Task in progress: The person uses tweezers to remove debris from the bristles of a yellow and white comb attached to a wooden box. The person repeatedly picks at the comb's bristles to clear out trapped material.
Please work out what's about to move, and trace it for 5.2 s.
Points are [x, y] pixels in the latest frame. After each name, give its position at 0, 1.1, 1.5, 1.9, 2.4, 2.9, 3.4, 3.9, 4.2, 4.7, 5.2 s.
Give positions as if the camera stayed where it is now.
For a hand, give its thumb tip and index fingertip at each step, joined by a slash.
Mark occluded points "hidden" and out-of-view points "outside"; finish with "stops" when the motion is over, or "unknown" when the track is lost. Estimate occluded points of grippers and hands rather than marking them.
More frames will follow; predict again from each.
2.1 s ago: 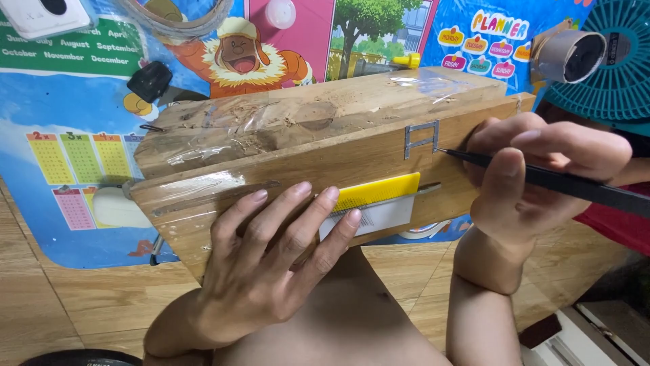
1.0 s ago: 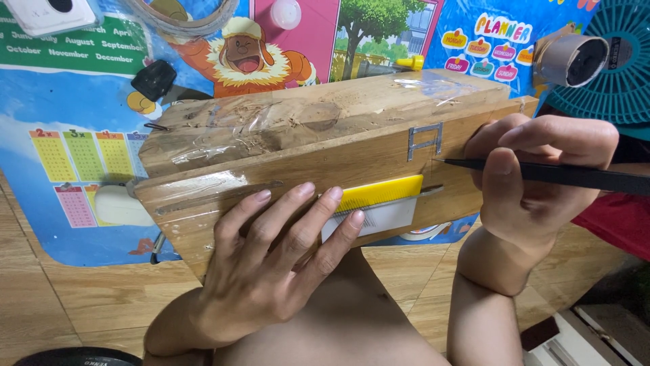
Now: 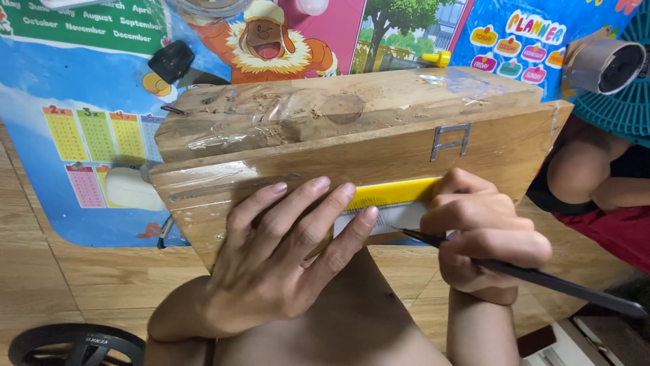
black tweezers: [523, 272] [510, 260] stops
left hand: [353, 234]/[371, 210] [348, 241]/[368, 207] [345, 242]/[366, 207] [348, 241]/[367, 209] [346, 243]/[368, 208] [347, 242]/[368, 207] [348, 241]/[370, 206] [366, 241]/[380, 207] [366, 238]/[378, 204] [372, 228]/[387, 208] [369, 232]/[388, 206]
right hand: [452, 245]/[460, 256] [432, 230]/[443, 250] [431, 228]/[440, 250] [431, 233]/[442, 252] [433, 233]/[443, 250] [437, 237]/[443, 250] [427, 229]/[438, 250] [426, 227]/[441, 249] [426, 231]/[440, 250] [426, 228]/[441, 252] [430, 229]/[447, 248]

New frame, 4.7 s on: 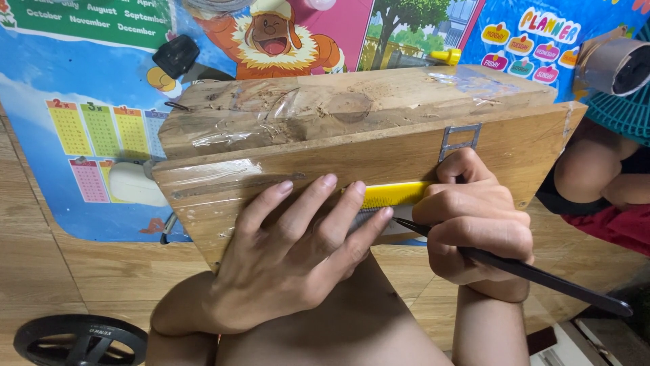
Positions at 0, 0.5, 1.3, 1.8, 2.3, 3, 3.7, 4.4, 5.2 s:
black tweezers: [510, 265] [514, 265] [516, 265] [513, 265] [513, 266] [517, 266] [514, 266] [514, 266] [531, 264]
left hand: [375, 226]/[390, 206] [371, 230]/[391, 204] [366, 240]/[376, 198] [365, 239]/[376, 198] [366, 233]/[376, 198] [366, 233]/[376, 198] [366, 233]/[376, 198] [366, 231]/[377, 197] [376, 227]/[389, 202]
right hand: [431, 227]/[445, 252] [434, 228]/[451, 248] [434, 230]/[444, 244] [433, 235]/[444, 245] [437, 236]/[444, 245] [437, 234]/[446, 246] [435, 238]/[447, 243] [434, 229]/[446, 245] [463, 233]/[472, 253]

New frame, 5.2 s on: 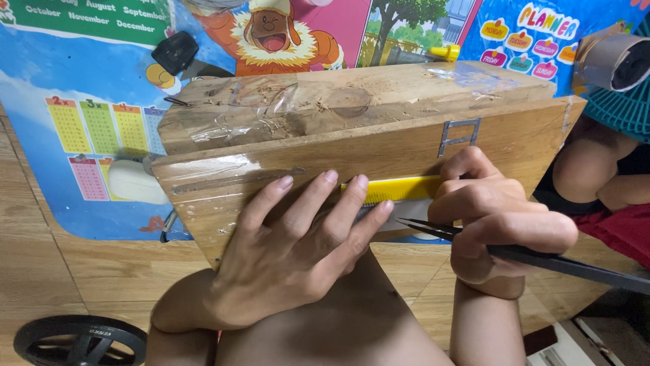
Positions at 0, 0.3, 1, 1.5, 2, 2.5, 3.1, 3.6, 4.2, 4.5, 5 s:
black tweezers: [533, 258] [539, 256] [534, 247] [527, 267] [522, 263] [537, 265] [468, 291] [460, 287] [433, 284] stops
left hand: [376, 223]/[389, 198] [374, 228]/[391, 200] [383, 231]/[394, 199] [380, 238]/[393, 215] [389, 232]/[387, 208] [369, 253]/[387, 212] [372, 230]/[381, 196] [345, 238]/[351, 236] [347, 249]/[345, 235] [344, 250]/[341, 234] [340, 248]/[340, 232]
right hand: [464, 228]/[473, 249] [464, 225]/[483, 247] [464, 230]/[470, 239] [453, 237]/[460, 251] [447, 231]/[460, 245] [474, 242]/[506, 240] [440, 263]/[454, 269] [446, 277]/[445, 270] [405, 272]/[417, 279] [404, 262]/[416, 277] [403, 266]/[410, 275]

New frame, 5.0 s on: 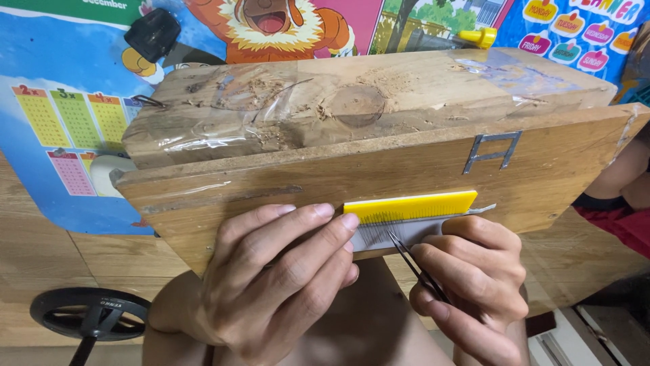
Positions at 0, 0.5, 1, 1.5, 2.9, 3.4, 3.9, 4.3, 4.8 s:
black tweezers: [449, 309] [448, 308] [449, 308] [455, 314] [483, 303] stops
left hand: [351, 271]/[352, 251] [352, 272]/[352, 249] [351, 270]/[353, 248] [355, 264]/[355, 241] [367, 262]/[388, 232] [365, 263]/[388, 234] [376, 246]/[384, 222] [381, 268]/[385, 222] [385, 267]/[402, 221]
right hand: [418, 285]/[426, 297] [416, 281]/[428, 297] [417, 280]/[430, 296] [423, 288]/[444, 308] [465, 291]/[480, 295] [452, 278]/[483, 294] [449, 283]/[477, 292] [449, 278]/[477, 292] [446, 278]/[479, 291]

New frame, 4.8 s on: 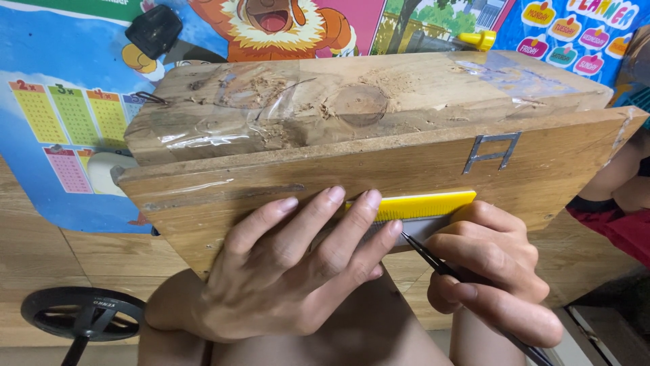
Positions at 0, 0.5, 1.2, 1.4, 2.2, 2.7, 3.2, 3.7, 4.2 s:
black tweezers: [476, 298] [477, 297] [483, 298] [485, 299] [494, 303] [485, 301] stops
left hand: [384, 264]/[402, 218] [387, 256]/[400, 215] [387, 250]/[403, 215] [389, 240]/[402, 214] [386, 296]/[393, 216] [382, 290]/[392, 214] stops
right hand: [444, 275]/[477, 288] [444, 274]/[482, 292] [456, 281]/[482, 287] [455, 282]/[476, 287] [464, 293]/[497, 290] [449, 278]/[484, 290] [445, 280]/[479, 287] [447, 275]/[480, 289] [447, 270]/[483, 288]

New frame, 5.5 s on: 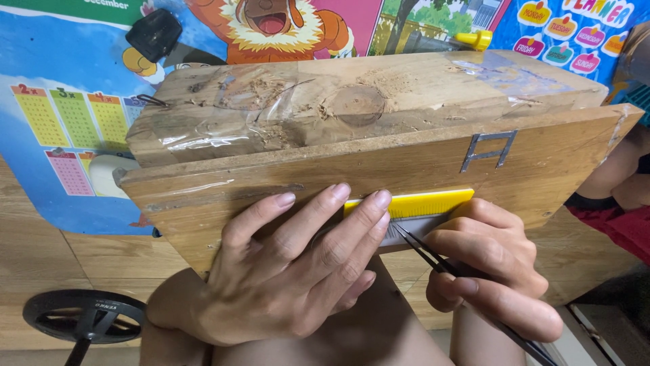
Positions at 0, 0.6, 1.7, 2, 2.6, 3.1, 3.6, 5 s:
black tweezers: [477, 297] [495, 304] [504, 306] [491, 303] stops
left hand: [374, 283]/[387, 212] [388, 248]/[402, 211] [381, 275]/[399, 241] [382, 273]/[393, 235] [377, 277]/[393, 234] [374, 278]/[393, 232] stops
right hand: [444, 279]/[478, 284] [473, 304]/[497, 286] [464, 292]/[496, 280] [452, 279]/[482, 280] [450, 282]/[475, 279] [447, 277]/[476, 282] [445, 281]/[470, 280] [450, 283]/[477, 278]

